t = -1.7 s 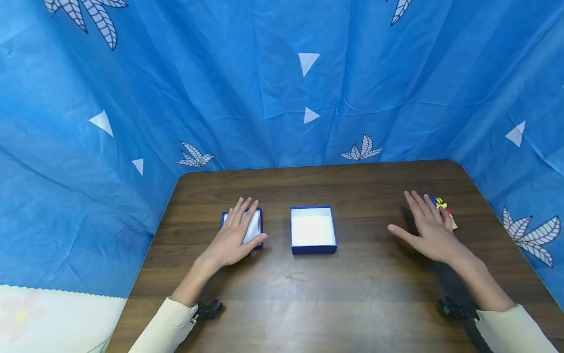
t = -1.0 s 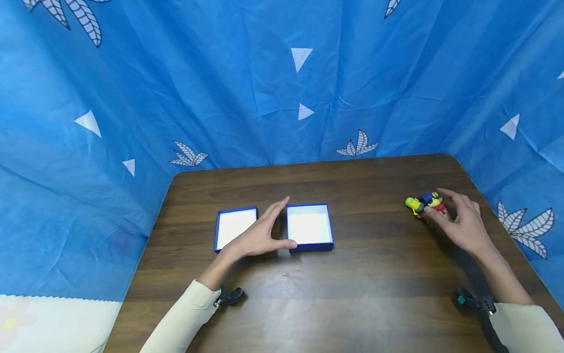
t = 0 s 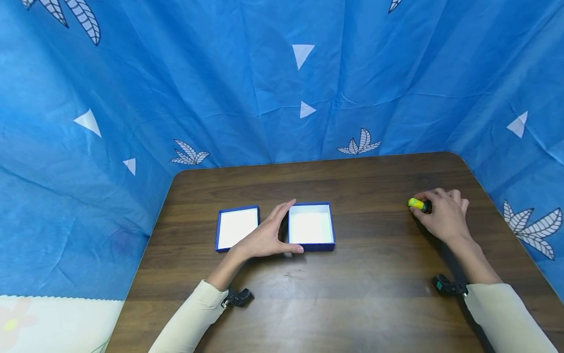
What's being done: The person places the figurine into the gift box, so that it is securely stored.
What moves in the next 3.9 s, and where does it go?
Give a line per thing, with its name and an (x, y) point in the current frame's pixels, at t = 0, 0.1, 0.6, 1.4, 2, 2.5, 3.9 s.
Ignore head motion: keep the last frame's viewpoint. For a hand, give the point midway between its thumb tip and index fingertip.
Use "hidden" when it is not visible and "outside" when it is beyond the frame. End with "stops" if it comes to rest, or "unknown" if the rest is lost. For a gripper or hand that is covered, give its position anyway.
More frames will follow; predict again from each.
yellow minion figurine with green base: (419, 205) (419, 205) (422, 197) (416, 195) (419, 193) (417, 193) (384, 203)
right hand: (418, 206) (418, 205) (424, 196) (419, 196) (422, 187) (415, 193) (386, 202)

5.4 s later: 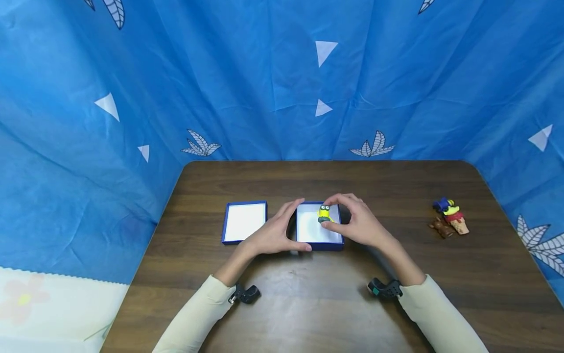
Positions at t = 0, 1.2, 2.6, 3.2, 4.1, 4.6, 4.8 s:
yellow minion figurine with green base: (324, 214) (305, 230) (309, 236) stops
right hand: (324, 217) (305, 235) (317, 217) (383, 206) (469, 210) (463, 216) (461, 218)

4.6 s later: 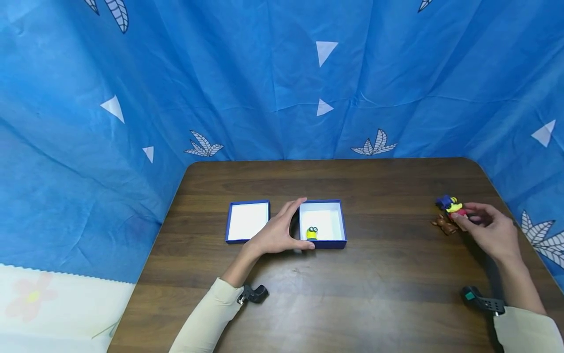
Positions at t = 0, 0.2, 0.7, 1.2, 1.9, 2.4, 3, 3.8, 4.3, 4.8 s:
red-haired head figurine with yellow top: (459, 213) (459, 213) (458, 212) (463, 200) (462, 195) (462, 193) (457, 193) (455, 195) (445, 195) (448, 193)
right hand: (466, 213) (464, 215) (465, 214) (466, 203) (467, 198) (472, 187) (459, 192) (460, 194) (451, 195) (450, 198)

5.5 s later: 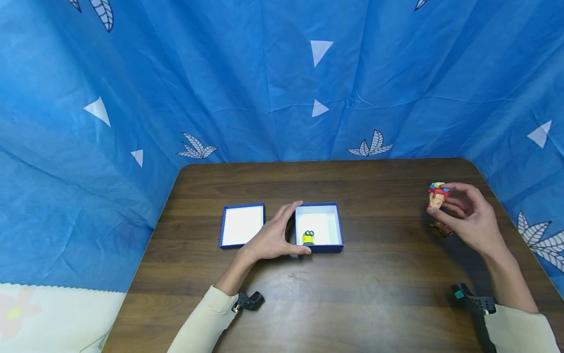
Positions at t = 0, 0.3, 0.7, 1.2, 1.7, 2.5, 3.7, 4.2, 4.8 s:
red-haired head figurine with yellow top: (438, 195) (427, 199) (412, 199) (394, 201) (371, 199) (347, 204) (326, 222) (324, 226) (319, 233)
right hand: (443, 200) (433, 203) (417, 205) (401, 206) (376, 201) (351, 208) (328, 227) (325, 230) (320, 236)

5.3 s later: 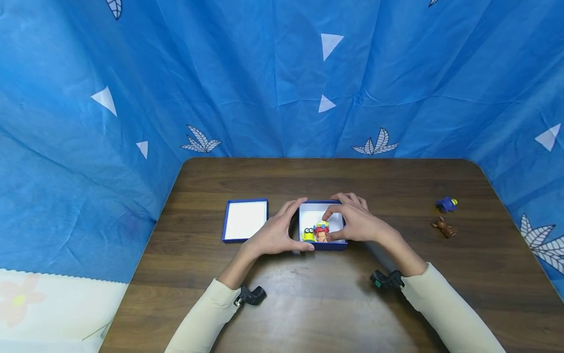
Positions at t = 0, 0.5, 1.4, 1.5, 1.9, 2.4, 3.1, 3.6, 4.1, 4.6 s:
brown mouse figurine: (444, 227) (444, 227) (444, 227) (444, 227) (444, 227) (444, 227) (444, 227) (447, 226) (448, 212) (449, 205)
right hand: (326, 233) (323, 232) (325, 226) (329, 222) (366, 208) (421, 210) (443, 225) (443, 227) (453, 214) (452, 206)

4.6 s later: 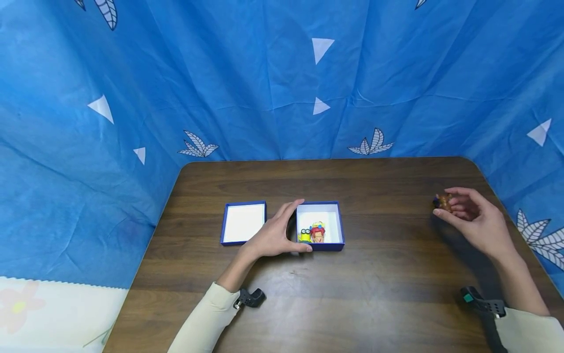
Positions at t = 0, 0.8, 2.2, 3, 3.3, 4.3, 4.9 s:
brown mouse figurine: (442, 202) (444, 203) (439, 202) (427, 200) (425, 200) (391, 202) (366, 199)
right hand: (447, 203) (444, 204) (440, 205) (434, 205) (431, 205) (396, 207) (371, 203)

